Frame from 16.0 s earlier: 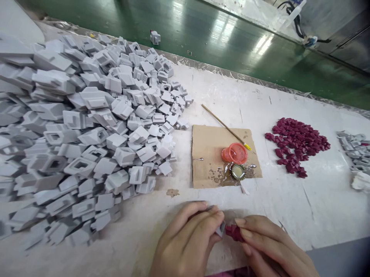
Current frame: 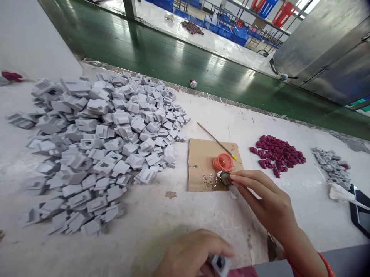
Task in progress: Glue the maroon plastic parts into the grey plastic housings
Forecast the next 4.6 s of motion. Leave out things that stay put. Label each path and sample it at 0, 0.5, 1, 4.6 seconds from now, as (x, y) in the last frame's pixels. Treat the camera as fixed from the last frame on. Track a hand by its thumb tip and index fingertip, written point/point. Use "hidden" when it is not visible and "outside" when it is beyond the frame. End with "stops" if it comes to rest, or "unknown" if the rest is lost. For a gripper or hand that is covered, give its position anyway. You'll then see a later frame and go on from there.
grey plastic housing: hidden (208, 230) (208, 231) (176, 80)
maroon plastic part: (230, 179) (233, 210) (212, 219) (180, 82)
right hand: (241, 183)/(231, 180) (241, 215)/(238, 209) (224, 232)/(219, 227) (239, 184)/(235, 178)

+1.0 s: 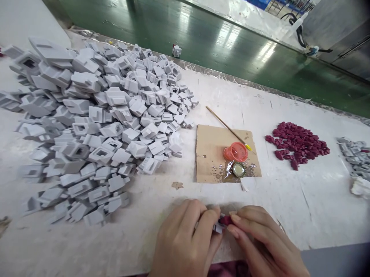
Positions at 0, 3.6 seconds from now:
grey plastic housing: (218, 225) (183, 46)
maroon plastic part: (227, 220) (189, 48)
right hand: (236, 227)/(232, 224) (255, 177)/(253, 171)

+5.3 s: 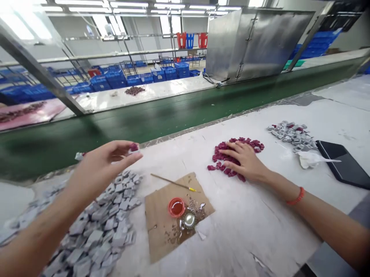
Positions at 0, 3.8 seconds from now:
grey plastic housing: (133, 152) (84, 172)
maroon plastic part: (134, 146) (90, 171)
pile of maroon plastic parts: (236, 156) (215, 184)
left hand: (148, 145)/(140, 144) outside
right hand: (225, 163)/(220, 153) outside

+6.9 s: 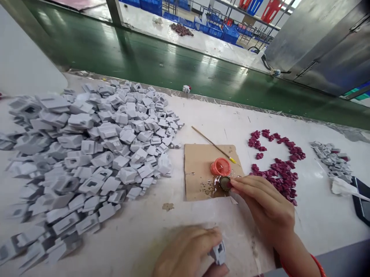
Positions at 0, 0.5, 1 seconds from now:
maroon plastic part: (230, 185) (231, 186) (221, 238)
right hand: (239, 188)/(232, 186) (240, 194)/(235, 192) (233, 247)/(225, 244)

